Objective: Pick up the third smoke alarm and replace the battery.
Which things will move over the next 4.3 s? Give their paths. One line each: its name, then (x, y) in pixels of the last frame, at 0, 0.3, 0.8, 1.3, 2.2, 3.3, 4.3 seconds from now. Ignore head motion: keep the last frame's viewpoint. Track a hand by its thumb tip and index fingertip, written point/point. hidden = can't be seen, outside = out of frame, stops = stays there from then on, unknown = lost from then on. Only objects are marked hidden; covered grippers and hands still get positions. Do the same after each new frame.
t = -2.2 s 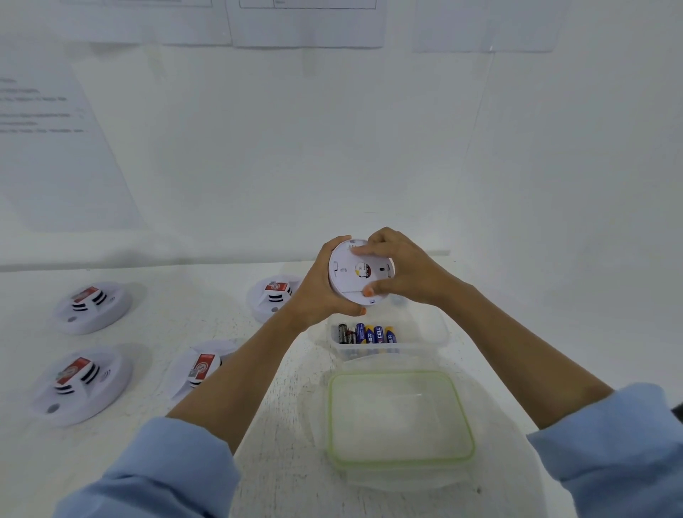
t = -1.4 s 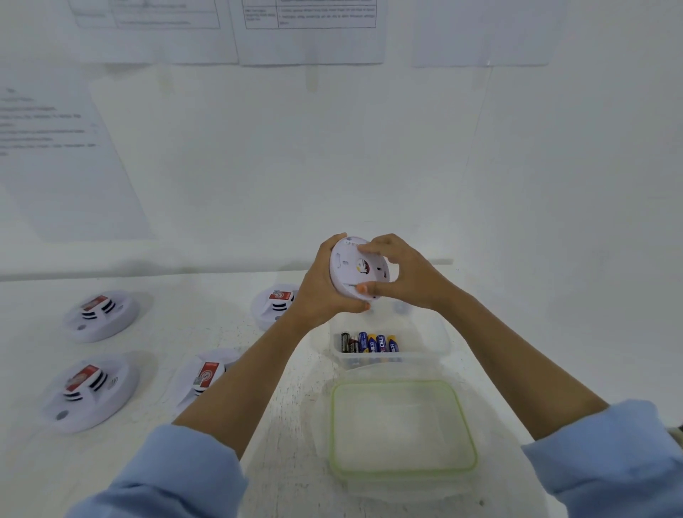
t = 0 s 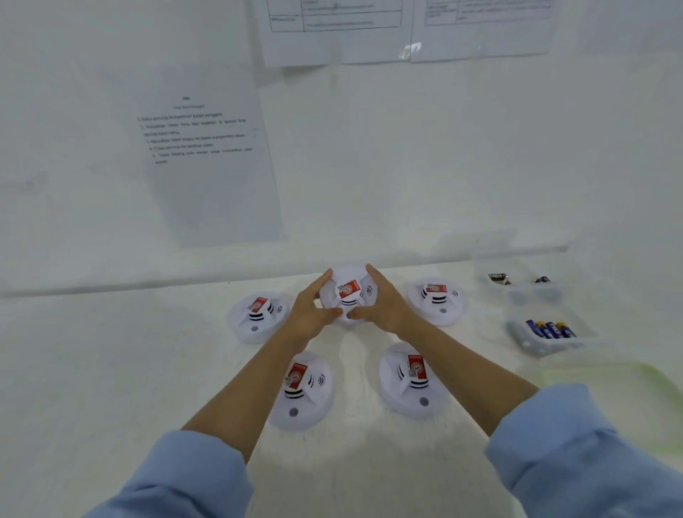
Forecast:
right hand: (335, 316)/(362, 270) (344, 317)/(363, 272) (347, 318)/(359, 277) (348, 317)/(360, 274) (357, 310)/(355, 280) stops

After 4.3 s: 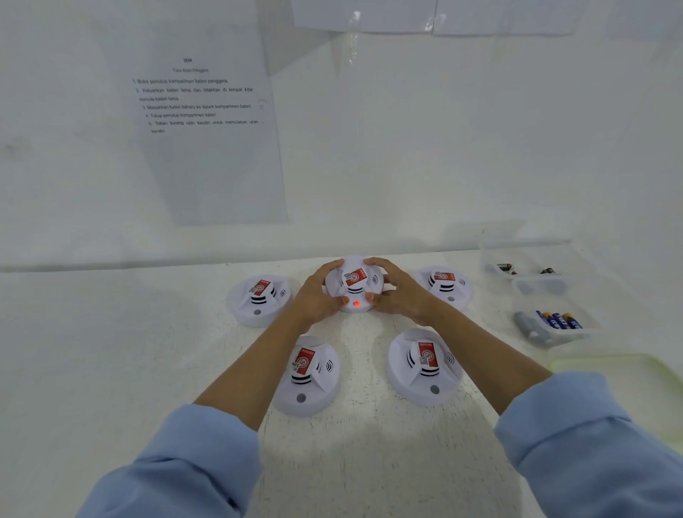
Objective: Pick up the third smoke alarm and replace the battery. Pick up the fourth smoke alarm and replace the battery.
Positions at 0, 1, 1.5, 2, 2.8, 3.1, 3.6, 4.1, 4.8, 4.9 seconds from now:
white round smoke alarm: (306, 374) (306, 374) (306, 374) (303, 368) (452, 239) (534, 250) (561, 271) (543, 262) (561, 267) (569, 270)
white mounting plate: hidden hidden hidden hidden hidden (550, 248) (574, 269) (557, 261) (577, 264) (586, 267)
left hand: (348, 299)/(343, 265) (356, 295)/(343, 264) (335, 297)/(327, 281) (303, 437)/(297, 350) (468, 295)/(450, 207) (574, 304)/(524, 222) (596, 308)/(558, 237) (581, 299)/(540, 232) (594, 307)/(570, 239) (604, 307)/(572, 242)
right hand: (364, 297)/(362, 267) (366, 296)/(369, 267) (348, 285)/(359, 249) (303, 420)/(327, 335) (492, 227)/(484, 203) (557, 246)/(538, 231) (573, 267)/(562, 240) (565, 282)/(543, 236) (591, 294)/(561, 245) (604, 297)/(566, 248)

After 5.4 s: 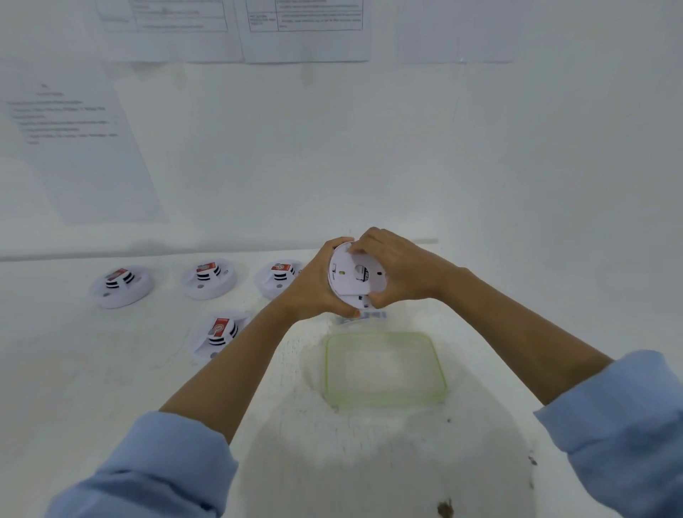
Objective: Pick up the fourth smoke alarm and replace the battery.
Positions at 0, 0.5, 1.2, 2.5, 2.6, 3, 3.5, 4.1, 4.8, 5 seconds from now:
white round smoke alarm: (356, 274) (360, 270) (334, 280) (351, 253) (351, 252) (351, 245) (345, 250) (347, 250) (348, 248) (349, 245)
white mounting plate: (360, 273) (365, 272) (379, 362) (380, 369) stops
black AA battery: hidden hidden (343, 282) (361, 253) (361, 251) (361, 248) (379, 262) (398, 300) stops
blue and yellow AA battery: hidden hidden (351, 285) hidden hidden (368, 245) (358, 250) (359, 250) (363, 243) (363, 240)
left hand: (362, 315)/(357, 246) (361, 312)/(360, 243) (339, 329)/(325, 254) (357, 288)/(346, 232) (358, 289)/(346, 230) (357, 281)/(345, 224) (351, 281)/(340, 225) (352, 281)/(340, 224) (358, 278)/(339, 223) (358, 275)/(341, 220)
right hand: (366, 301)/(354, 254) (377, 300)/(362, 250) (398, 386)/(376, 340) (366, 266)/(367, 255) (364, 263)/(362, 252) (355, 265)/(356, 235) (377, 284)/(375, 252) (376, 237)/(371, 234) (353, 244)/(368, 233) (355, 239)/(366, 228)

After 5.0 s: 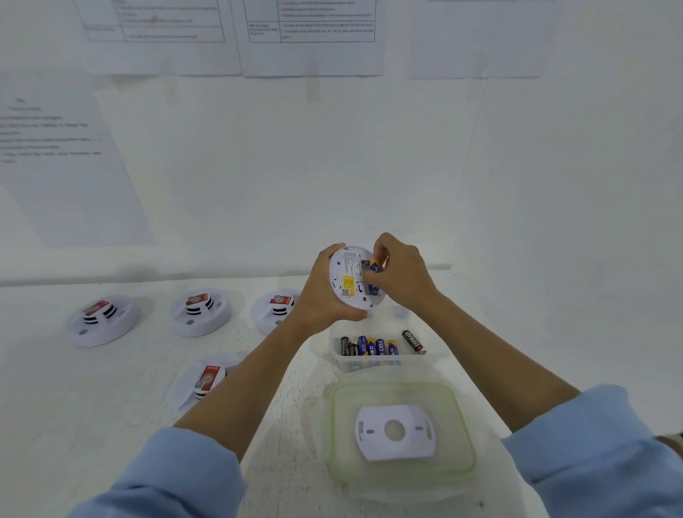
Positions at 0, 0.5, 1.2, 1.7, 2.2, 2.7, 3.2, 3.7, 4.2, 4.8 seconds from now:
white round smoke alarm: (357, 278) (350, 275) (343, 267) (341, 271) (344, 273) (341, 270) (345, 269) (331, 265) (333, 266) (342, 274)
blue and yellow AA battery: (375, 274) (403, 320) (402, 345) stops
black AA battery: hidden hidden hidden hidden (368, 246) (352, 269) (354, 268) (338, 263) (340, 265) (350, 274)
black AA battery: hidden hidden hidden hidden hidden hidden hidden (356, 294) (368, 274) (363, 264)
left hand: (368, 315)/(348, 251) (362, 312)/(340, 249) (353, 304)/(331, 244) (351, 305)/(329, 247) (355, 308)/(334, 250) (353, 308)/(329, 248) (356, 309)/(336, 247) (340, 304)/(319, 246) (341, 301)/(322, 245) (351, 317)/(332, 252)
right hand: (365, 273)/(377, 262) (398, 311)/(395, 307) (371, 292)/(374, 287) (352, 297)/(354, 289) (367, 251)/(366, 232) (356, 279)/(351, 267) (356, 283)/(352, 260) (368, 283)/(360, 279) (363, 281)/(363, 278) (365, 251)/(368, 243)

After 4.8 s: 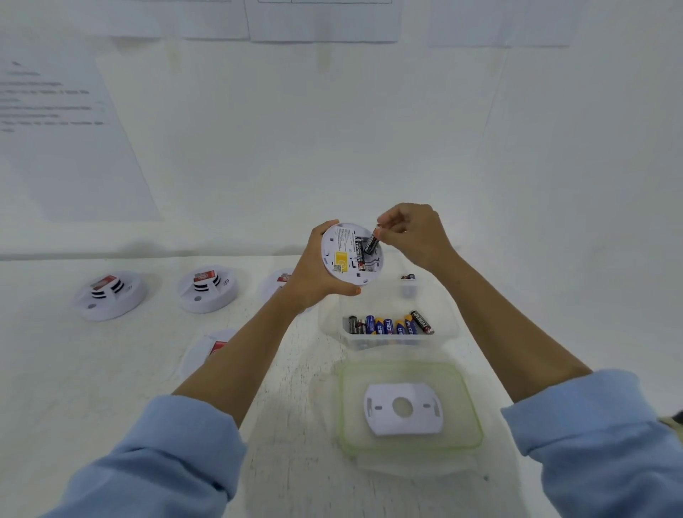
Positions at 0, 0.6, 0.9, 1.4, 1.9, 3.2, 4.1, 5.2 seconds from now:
white round smoke alarm: (352, 253) (358, 259) (358, 267) (332, 306) (331, 341) (351, 268) (325, 266) (109, 336)
white mounting plate: (402, 408) (402, 408) (402, 408) (402, 408) (398, 405) (354, 266) hidden hidden
black AA battery: (360, 253) (367, 260) (367, 267) (344, 307) (342, 342) hidden hidden hidden
black AA battery: (374, 244) (375, 261) (377, 268) (354, 308) (352, 341) hidden hidden hidden
left hand: (360, 296)/(341, 230) (368, 304)/(349, 234) (370, 312)/(349, 238) (344, 359)/(321, 274) (343, 404)/(318, 306) (360, 313)/(343, 242) (348, 306)/(315, 220) (102, 353)/(98, 305)
right hand: (376, 230)/(379, 221) (381, 253)/(370, 239) (375, 258)/(367, 245) (388, 365)/(378, 334) (407, 433)/(386, 376) (360, 285)/(347, 246) (314, 289)/(325, 232) (89, 357)/(134, 305)

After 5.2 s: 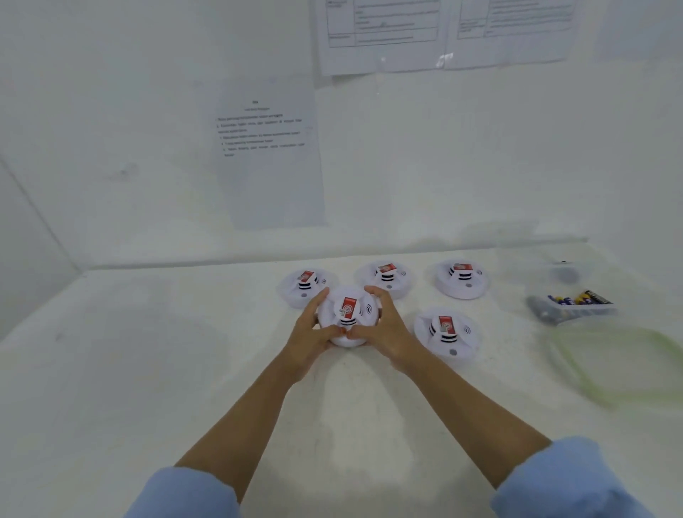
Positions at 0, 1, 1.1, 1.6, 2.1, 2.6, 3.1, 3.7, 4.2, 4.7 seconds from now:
white round smoke alarm: (349, 314) (349, 316) (349, 317) (349, 318) (348, 321) (345, 331) stops
left hand: (346, 328)/(334, 289) (341, 327)/(331, 291) (342, 328)/(332, 291) (340, 328)/(332, 292) (340, 332)/(335, 294) (339, 340)/(335, 306) stops
right hand: (343, 330)/(361, 289) (345, 337)/(363, 295) (346, 337)/(363, 295) (344, 338)/(364, 297) (359, 333)/(354, 300) (359, 342)/(353, 309) stops

